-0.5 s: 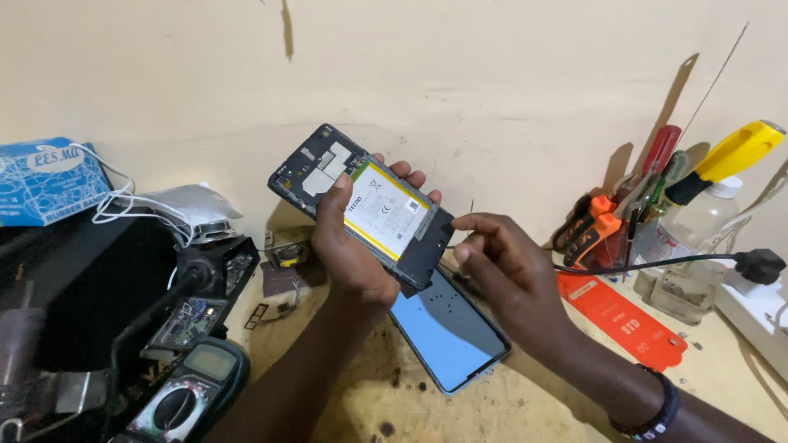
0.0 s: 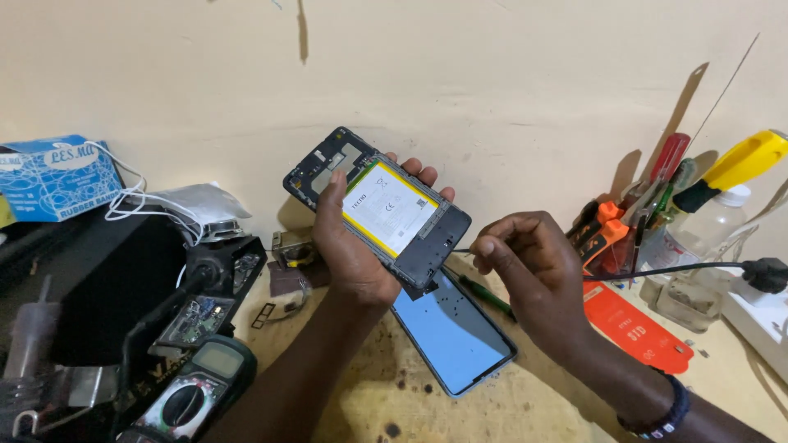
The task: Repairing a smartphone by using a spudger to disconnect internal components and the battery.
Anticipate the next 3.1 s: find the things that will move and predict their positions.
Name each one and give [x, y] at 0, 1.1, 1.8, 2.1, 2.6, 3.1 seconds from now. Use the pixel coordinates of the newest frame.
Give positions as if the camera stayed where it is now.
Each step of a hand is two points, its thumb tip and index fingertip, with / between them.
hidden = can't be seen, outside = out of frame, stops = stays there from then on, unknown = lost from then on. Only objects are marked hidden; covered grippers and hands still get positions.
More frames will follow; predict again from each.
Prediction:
thin metal spudger: [469, 251] [446, 269] [457, 251] [473, 251] [450, 262] [440, 278]
left hand: [340, 172]/[390, 164] [326, 185]/[383, 173] [339, 183]/[383, 166] [354, 182]/[400, 173] [349, 186]/[387, 174] [333, 191]/[365, 178]
right hand: [486, 244]/[489, 239] [434, 303]/[453, 310] [468, 256]/[473, 247] [483, 237]/[484, 235] [460, 265]/[441, 248] [452, 283]/[437, 277]

